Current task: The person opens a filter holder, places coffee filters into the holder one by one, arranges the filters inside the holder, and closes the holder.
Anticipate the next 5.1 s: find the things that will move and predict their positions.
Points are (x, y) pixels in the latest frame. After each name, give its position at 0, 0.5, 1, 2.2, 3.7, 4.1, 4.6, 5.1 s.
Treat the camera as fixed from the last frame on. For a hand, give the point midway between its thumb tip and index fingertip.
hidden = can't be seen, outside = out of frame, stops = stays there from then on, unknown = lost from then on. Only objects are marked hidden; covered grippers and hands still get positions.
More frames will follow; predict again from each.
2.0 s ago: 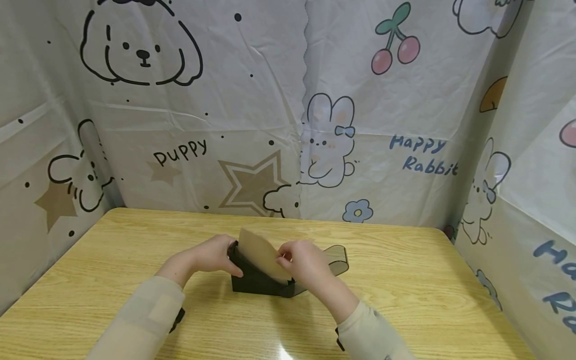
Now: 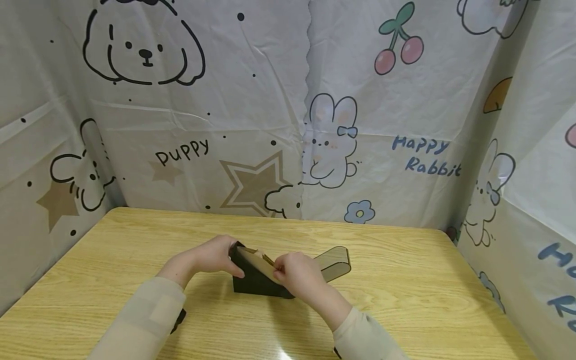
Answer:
black filter holder with translucent hinged lid: (260, 279) (260, 279) (261, 279) (264, 279) (274, 277) stops
left hand: (239, 265) (240, 266) (238, 266) (241, 267) (255, 273) stops
right hand: (270, 271) (271, 273) (276, 264) (308, 245) (282, 259) (280, 260) (277, 262) (275, 263)

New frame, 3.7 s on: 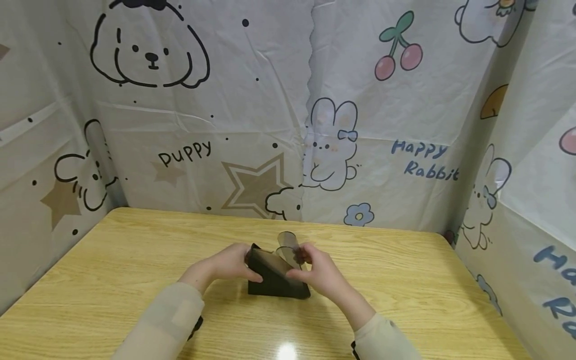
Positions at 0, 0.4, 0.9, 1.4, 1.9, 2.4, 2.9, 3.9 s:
right hand: (283, 260) (281, 260) (278, 262) (276, 263) (273, 264) stops

